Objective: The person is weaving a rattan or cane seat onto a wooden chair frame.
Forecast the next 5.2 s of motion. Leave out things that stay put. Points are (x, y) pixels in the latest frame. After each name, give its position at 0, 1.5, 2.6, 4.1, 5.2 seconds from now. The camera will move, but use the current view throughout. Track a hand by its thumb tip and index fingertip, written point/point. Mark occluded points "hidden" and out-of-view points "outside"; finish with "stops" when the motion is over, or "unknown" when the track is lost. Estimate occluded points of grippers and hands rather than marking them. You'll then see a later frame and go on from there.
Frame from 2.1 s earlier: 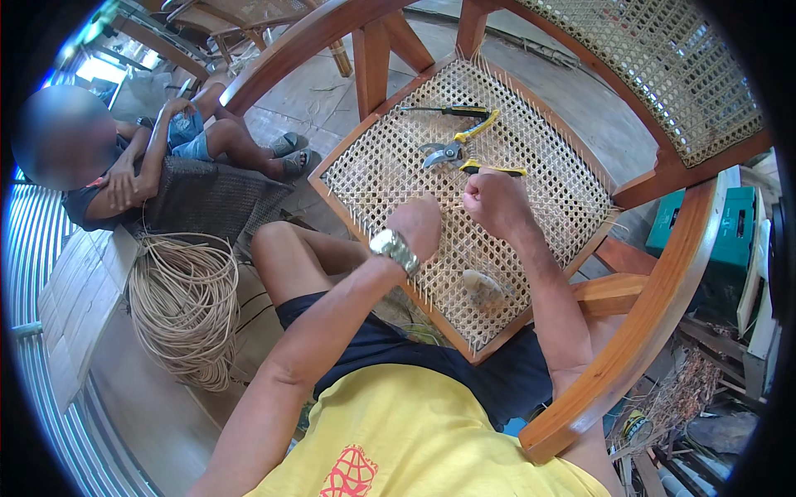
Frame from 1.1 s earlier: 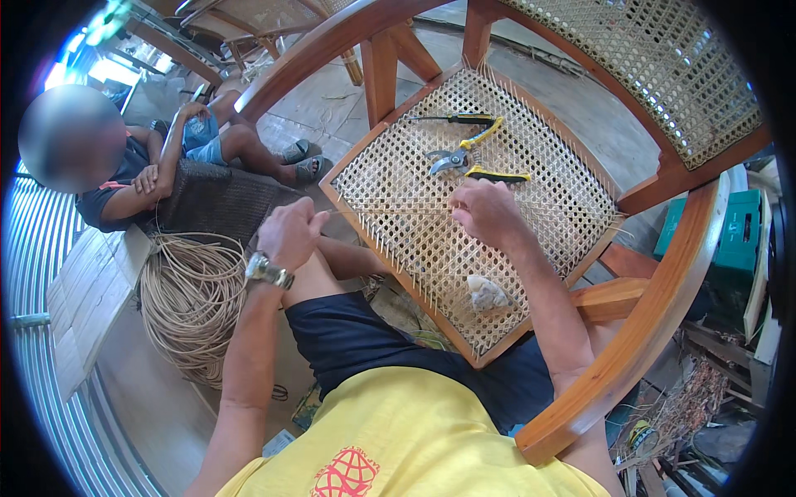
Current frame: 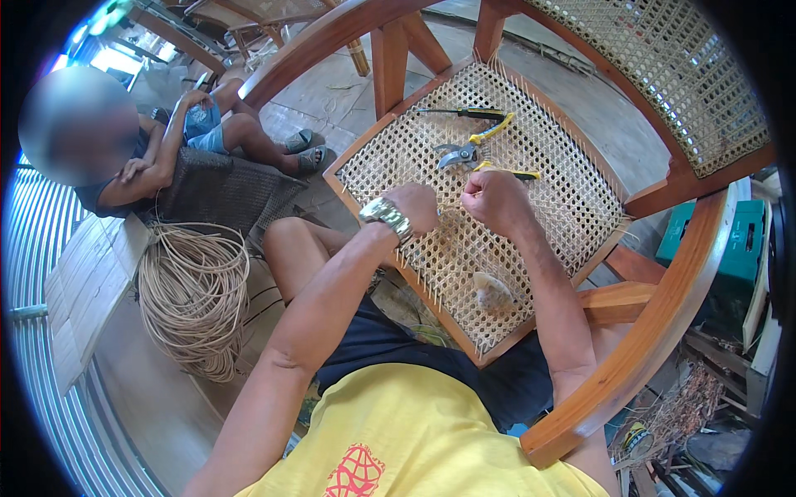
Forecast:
small flat metal weaving tool: (440, 211) hidden (423, 212) hidden (333, 188)
thin cane strand: (453, 205) (388, 203) (439, 205) (387, 201) (378, 200)
left hand: (427, 214)/(417, 218) (332, 207)/(314, 212) (417, 212)/(402, 223) (349, 197)/(328, 206) (349, 198)/(330, 197)
right hand: (467, 194)/(473, 195) (453, 208)/(455, 197) (455, 198)/(461, 198) (444, 206)/(443, 203) (411, 206)/(417, 202)

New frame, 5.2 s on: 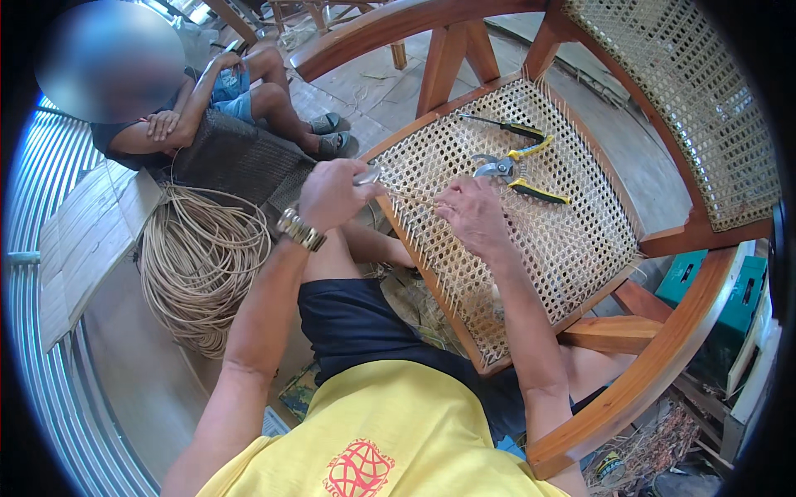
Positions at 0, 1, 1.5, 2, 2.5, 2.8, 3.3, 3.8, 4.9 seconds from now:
small flat metal weaving tool: (367, 178) hidden hidden hidden (414, 209) (420, 212) hidden hidden (363, 196)
thin cane strand: (410, 198) (454, 211) (449, 211) (396, 192) (442, 192) (436, 203) (444, 211) (437, 206) (404, 192)
left hand: (383, 191)/(361, 186) (440, 216)/(427, 217) (449, 214)/(423, 224) (364, 186)/(335, 192) (410, 208)/(399, 211) (419, 213)/(402, 212) (426, 216)/(414, 216) (435, 196)/(414, 226) (360, 192)/(355, 197)
right hand: (441, 209)/(447, 206) (468, 200)/(470, 203) (461, 218)/(460, 210) (427, 215)/(429, 193) (462, 173)/(456, 174) (446, 197)/(453, 197) (460, 198)/(462, 199) (445, 210)/(448, 210) (418, 189)/(421, 190)

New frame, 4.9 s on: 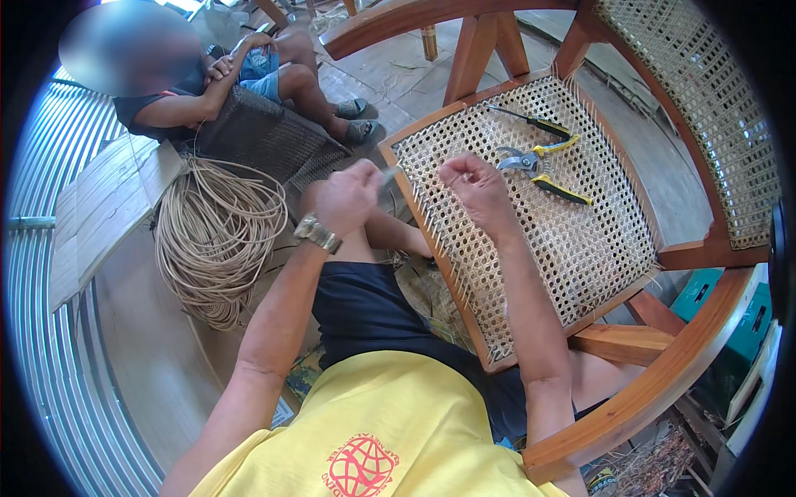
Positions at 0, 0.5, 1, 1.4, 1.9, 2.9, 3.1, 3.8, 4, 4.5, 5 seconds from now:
small flat metal weaving tool: (384, 179) (430, 198) (437, 200) (428, 202) (424, 198) (417, 191) (422, 195) (420, 198) (423, 197) (417, 199) (375, 180)
thin cane strand: (425, 178) (446, 190) (445, 195) (444, 192) (444, 195) (426, 183) (433, 189) (432, 191) (435, 192) (433, 191) (405, 184)
left hand: (381, 174)/(377, 179) (429, 198)/(413, 198) (436, 198)/(423, 201) (429, 176)/(423, 207) (445, 198)/(423, 208) (411, 189)/(400, 192) (414, 194)/(403, 196) (421, 180)/(414, 201) (424, 190)/(414, 206) (425, 185)/(417, 203) (381, 174)/(360, 175)
right hand: (440, 176)/(443, 177) (455, 181)/(464, 186) (454, 188)/(460, 189) (463, 180)/(467, 182) (452, 194)/(455, 191) (433, 178)/(440, 180) (450, 183)/(455, 185) (442, 183)/(446, 183) (451, 179)/(452, 181) (440, 190)/(445, 192) (445, 197)/(439, 186)

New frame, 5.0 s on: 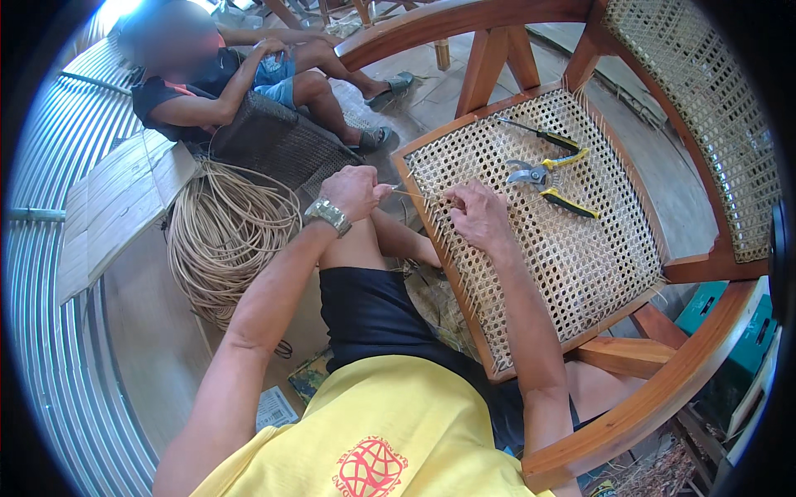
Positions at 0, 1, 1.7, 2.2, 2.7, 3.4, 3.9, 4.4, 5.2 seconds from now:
small flat metal weaving tool: (387, 190) (425, 201) (425, 203) hidden hidden hidden (369, 189) (435, 187) (444, 196)
thin cane strand: (417, 194) (436, 197) (434, 201) (410, 191) (424, 194) (424, 194) (424, 194) (424, 194) (438, 212)
left hand: (393, 184)/(372, 184) (416, 199)/(405, 199) (427, 200)/(415, 205) (399, 173)/(371, 174) (412, 184)/(412, 185) (411, 181)/(411, 185) (360, 181)/(388, 176) (391, 190)/(393, 181) (438, 221)/(432, 220)
right hand: (456, 208)/(450, 197) (452, 189)/(455, 192) (443, 199)/(447, 199) (448, 213)/(451, 192) (579, 399)/(581, 385) (521, 227)/(528, 219) (438, 185)/(447, 184) (437, 206)/(439, 209) (453, 201)/(458, 194)

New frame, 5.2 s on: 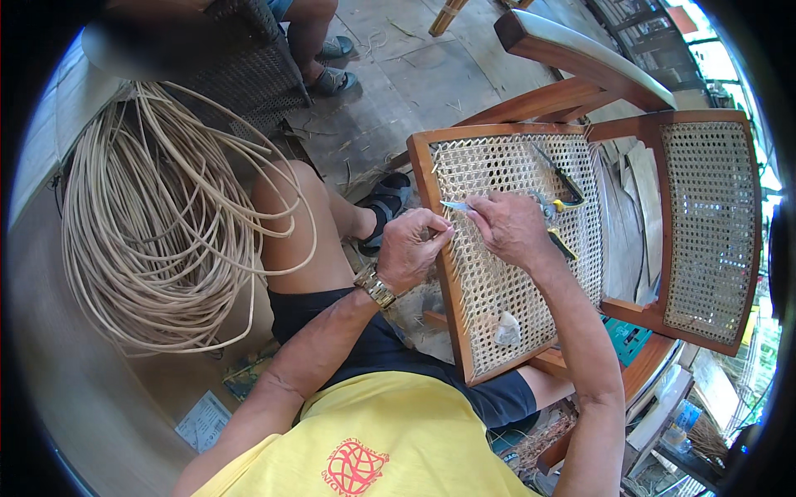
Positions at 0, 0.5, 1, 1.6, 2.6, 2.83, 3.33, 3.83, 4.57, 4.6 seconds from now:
small flat metal weaving tool: (463, 206) (466, 208) (463, 216) (485, 195) (479, 198) (482, 193) (394, 197) (408, 193) (428, 204) (427, 204)
thin cane strand: (448, 219) (446, 220) (439, 198) (442, 187) (446, 209) (447, 206) (451, 200) (438, 201) stops
left hand: (447, 231)/(442, 228) (447, 231)/(443, 227) (429, 188)/(417, 188) (437, 177)/(422, 174) (457, 275)/(454, 276) (425, 258)/(416, 243) (409, 201)/(416, 203) (427, 201)/(423, 190) (432, 209)/(430, 192) (433, 209)/(431, 192)
right hand: (474, 216)/(479, 209) (476, 216)/(487, 211) (477, 221)/(482, 224) (486, 189)/(486, 186) (461, 194)/(459, 189) (472, 190)/(472, 183) (462, 205)/(459, 206) (440, 205)/(447, 206) (448, 207)/(449, 198) (449, 208)/(450, 200)

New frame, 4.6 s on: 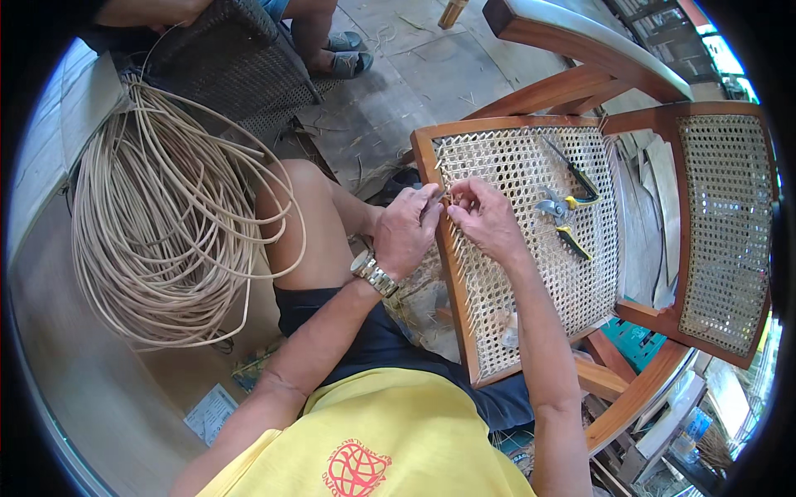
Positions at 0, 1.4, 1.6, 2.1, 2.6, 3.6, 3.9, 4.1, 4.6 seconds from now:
small flat metal weaving tool: (432, 201) hidden hidden (447, 190) (408, 180) (408, 186) (415, 195) (419, 194) (411, 193)
left hand: (438, 207)/(435, 189) (441, 191)/(439, 185) (443, 192)/(439, 186) (445, 195)/(443, 188) (427, 185)/(419, 174) (426, 189)/(422, 185) (439, 204)/(420, 195) (448, 213)/(425, 198) (444, 203)/(428, 194)

